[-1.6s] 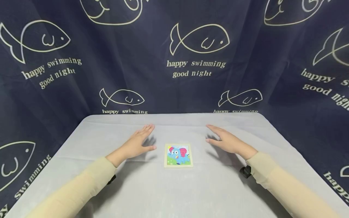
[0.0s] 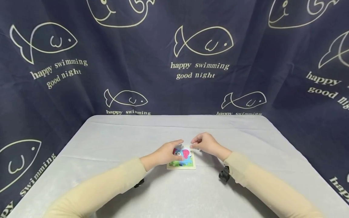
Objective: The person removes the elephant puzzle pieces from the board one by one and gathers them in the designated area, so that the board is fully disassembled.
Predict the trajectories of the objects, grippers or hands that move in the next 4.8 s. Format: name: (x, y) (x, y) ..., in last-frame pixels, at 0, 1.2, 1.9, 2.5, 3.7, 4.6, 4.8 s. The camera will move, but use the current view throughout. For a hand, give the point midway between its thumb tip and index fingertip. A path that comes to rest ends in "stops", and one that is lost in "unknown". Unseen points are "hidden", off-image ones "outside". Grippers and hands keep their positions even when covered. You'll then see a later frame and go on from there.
white and pink corner puzzle piece: (188, 151) (188, 151) (187, 150) (187, 149) (190, 141) (197, 133) (199, 132)
left hand: (187, 150) (189, 157) stops
right hand: (195, 146) (193, 152) (193, 152) (194, 150) (196, 140) (202, 133) (205, 131)

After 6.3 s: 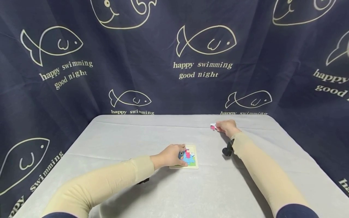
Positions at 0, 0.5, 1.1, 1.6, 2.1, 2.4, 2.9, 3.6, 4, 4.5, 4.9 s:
right hand: (220, 126) (222, 125) (223, 125) (221, 125) (216, 126) (214, 128) (210, 130) (203, 135) (198, 139) (197, 148) (196, 152)

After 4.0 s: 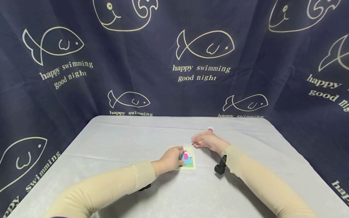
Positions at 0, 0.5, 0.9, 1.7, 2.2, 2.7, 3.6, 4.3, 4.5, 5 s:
pink and blue edge puzzle piece: (188, 157) (188, 157) (188, 157) (188, 157) (188, 156) (188, 154) (192, 142) (192, 135) (193, 133) (196, 127)
right hand: (196, 140) (195, 149) (194, 154) (194, 158) (195, 156) (194, 153) (198, 141) (199, 135) (199, 133) (202, 126)

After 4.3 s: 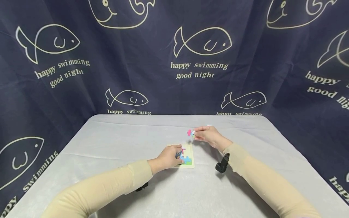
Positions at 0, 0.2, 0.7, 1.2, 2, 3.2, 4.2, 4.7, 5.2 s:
pink and blue edge puzzle piece: (191, 133) (192, 131) (194, 125) (198, 122) (198, 126) stops
right hand: (197, 133) (198, 131) (201, 124) (205, 120) (205, 125) (206, 125) (208, 125) (206, 127) (204, 131)

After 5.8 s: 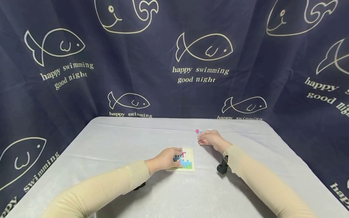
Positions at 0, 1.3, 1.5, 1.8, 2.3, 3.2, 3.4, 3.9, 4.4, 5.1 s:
right hand: (203, 138) (192, 154) (192, 157) (191, 162) (191, 165) (191, 165) (191, 165) (191, 161) stops

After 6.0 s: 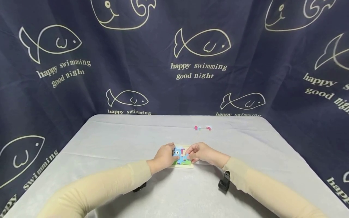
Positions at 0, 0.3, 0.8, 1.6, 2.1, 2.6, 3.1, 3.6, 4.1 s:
blue and green corner puzzle piece: (187, 160) (187, 158) (188, 150) (188, 138) (187, 129) (187, 127) stops
right hand: (190, 158) (190, 154) (190, 147) (192, 135) (192, 127) (191, 125) stops

